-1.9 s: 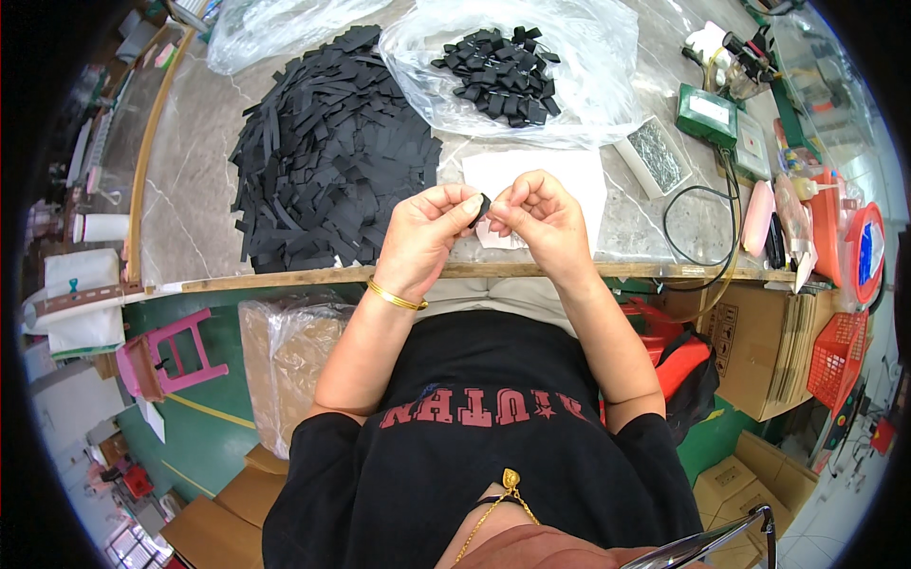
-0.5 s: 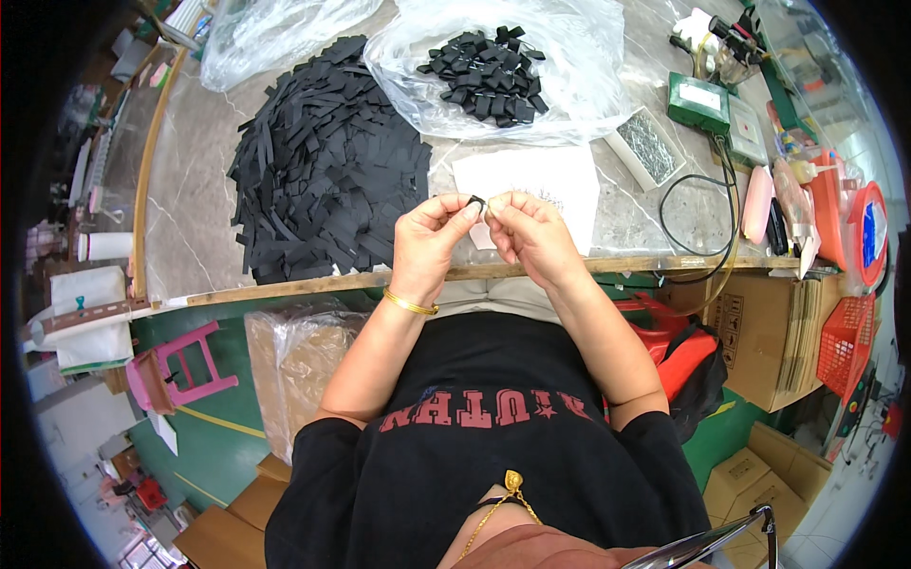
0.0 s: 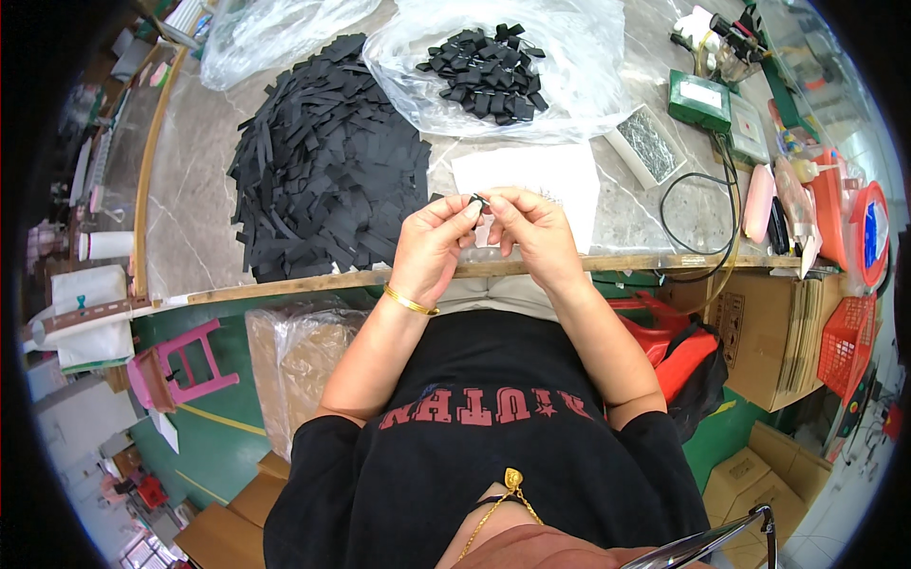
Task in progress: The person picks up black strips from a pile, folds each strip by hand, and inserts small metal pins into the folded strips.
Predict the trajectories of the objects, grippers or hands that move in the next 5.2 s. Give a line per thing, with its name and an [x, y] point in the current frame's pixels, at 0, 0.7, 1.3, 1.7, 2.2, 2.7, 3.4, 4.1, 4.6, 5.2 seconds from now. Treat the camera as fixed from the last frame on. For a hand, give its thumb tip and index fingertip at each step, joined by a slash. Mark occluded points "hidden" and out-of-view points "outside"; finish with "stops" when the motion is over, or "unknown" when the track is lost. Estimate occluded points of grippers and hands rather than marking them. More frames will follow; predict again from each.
black ribbon strip: hidden hidden hidden hidden hidden hidden hidden hidden [424, 169] [459, 181]
left hand: [471, 208]/[476, 202] [479, 77]/[459, 57] [429, 167]/[434, 155] [439, 173]/[443, 164] [502, 196]/[505, 183] [506, 189]/[514, 192] [495, 229]/[498, 234] [401, 133]/[390, 130] [420, 154]/[420, 146] [446, 187]/[452, 174]
right hand: [498, 200]/[482, 198] [529, 180]/[528, 175] [531, 182]/[531, 182] [525, 184]/[527, 181] [522, 182]/[521, 179] [527, 187]/[518, 169] [513, 240]/[510, 231] [504, 217]/[489, 211] [462, 215]/[457, 204] [473, 199]/[469, 194]

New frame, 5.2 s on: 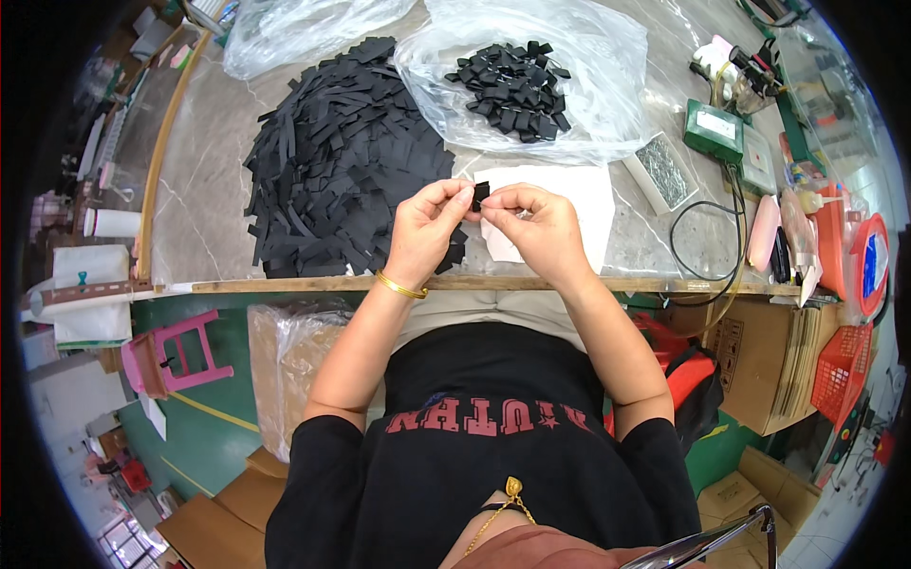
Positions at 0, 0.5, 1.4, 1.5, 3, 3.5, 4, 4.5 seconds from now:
black ribbon strip: [481, 193] [479, 194] [487, 190] [487, 189] [486, 201] [485, 203] [487, 208] [489, 212]
left hand: [468, 198]/[474, 186] [468, 200]/[472, 188] [489, 196]/[492, 183] [487, 195]/[490, 183] [478, 203]/[481, 193] [482, 208]/[482, 199] [482, 207]/[484, 202] [481, 210]/[487, 207]
right hand: [493, 212]/[490, 207] [489, 211]/[488, 207] [499, 192]/[495, 185] [499, 192]/[495, 184] [501, 210]/[497, 210] stops

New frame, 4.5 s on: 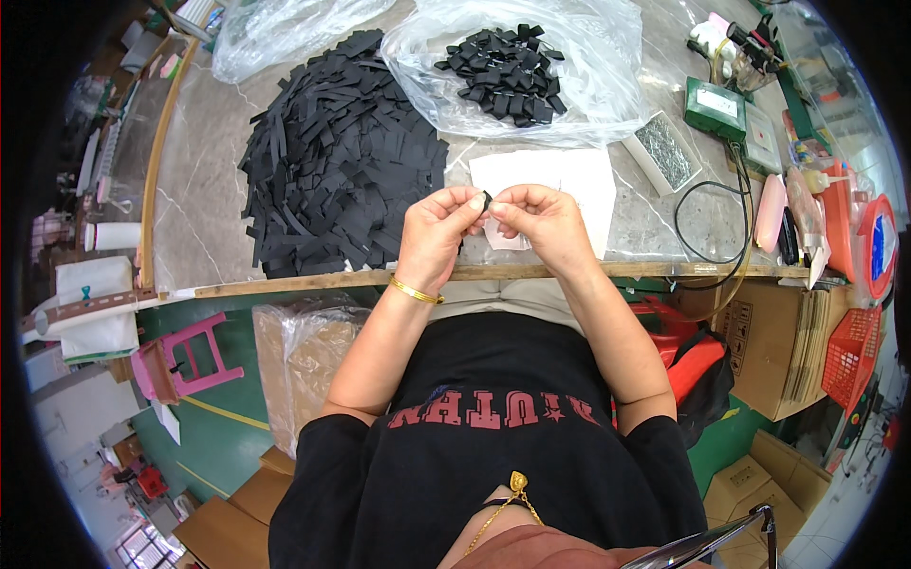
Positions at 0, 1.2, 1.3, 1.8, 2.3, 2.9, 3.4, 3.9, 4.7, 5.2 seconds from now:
black ribbon strip: [485, 201] [479, 198] [479, 198] [488, 201] [494, 202] [497, 203] [488, 198] [500, 188] hidden hidden
left hand: [478, 199]/[483, 196] [485, 204]/[486, 191] [485, 203]/[484, 191] [486, 204]/[492, 195] [489, 207]/[495, 198] [494, 207]/[501, 199] [491, 203]/[492, 194] [500, 179]/[497, 171] [478, 123]/[468, 103] [493, 172]/[493, 154]

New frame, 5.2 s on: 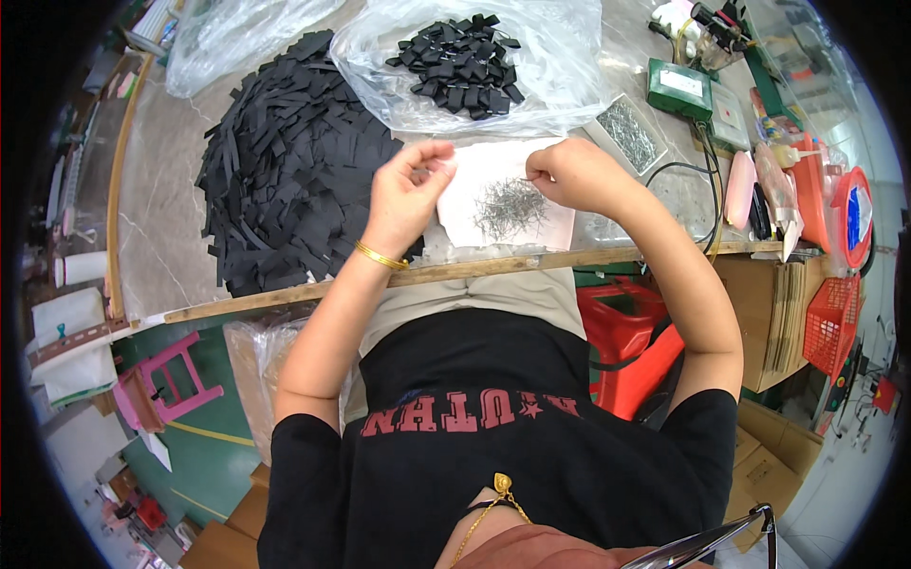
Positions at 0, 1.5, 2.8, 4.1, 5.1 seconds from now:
left hand: [452, 169]/[451, 150] [498, 187]/[497, 182] [476, 190]/[469, 185] [481, 190]/[480, 196] [350, 145]/[335, 143]
right hand: [545, 177]/[544, 174] [507, 178]/[512, 173] [527, 152]/[525, 163] [513, 182]/[509, 169] [482, 213]/[480, 210]

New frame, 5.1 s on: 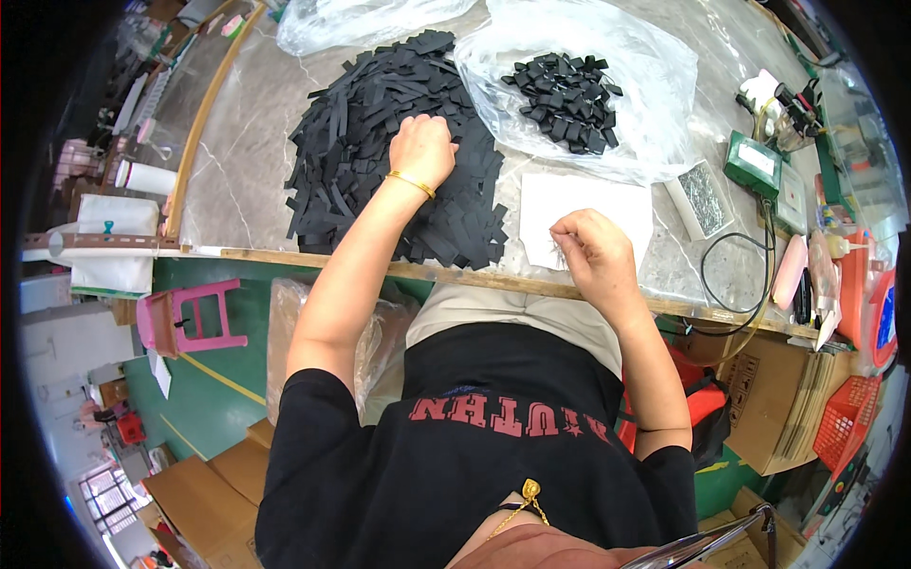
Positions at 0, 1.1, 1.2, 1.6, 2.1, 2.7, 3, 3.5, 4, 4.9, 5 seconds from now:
left hand: [453, 145]/[439, 139] [524, 198]/[533, 192] [523, 199]/[532, 193] [523, 204]/[529, 193] [523, 206]/[527, 195] [541, 207]/[546, 188] [536, 190]/[542, 182] [535, 193]/[538, 184] [535, 195]/[538, 185] [537, 206]/[542, 196] [539, 209]/[544, 199]
right hand: [565, 238]/[564, 234] [545, 213]/[544, 208] [545, 213]/[544, 208] [543, 214]/[543, 207] [541, 217]/[541, 212] [554, 197]/[552, 192] [560, 190]/[556, 185] [559, 203]/[555, 201] [558, 204]/[553, 204] stops

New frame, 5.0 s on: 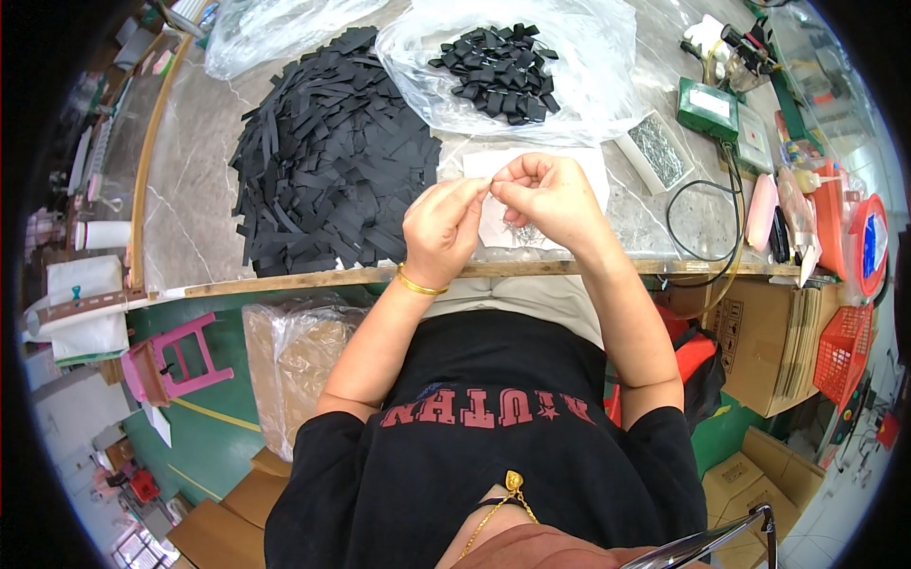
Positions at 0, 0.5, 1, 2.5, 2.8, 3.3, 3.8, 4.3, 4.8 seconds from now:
left hand: [482, 190]/[485, 179] [475, 186]/[480, 179] [476, 189]/[482, 182] [477, 191]/[481, 181] [481, 195]/[486, 188] [479, 195]/[488, 187] [490, 195]/[498, 189] [504, 58]/[471, 32] [431, 135]/[427, 121]
right hand: [496, 187]/[497, 187] [497, 190]/[497, 186] [497, 192]/[496, 192] [505, 190]/[501, 197] [503, 193]/[502, 199] [506, 189]/[490, 186] [512, 190]/[501, 193] [514, 174]/[510, 166] [511, 202]/[514, 198]

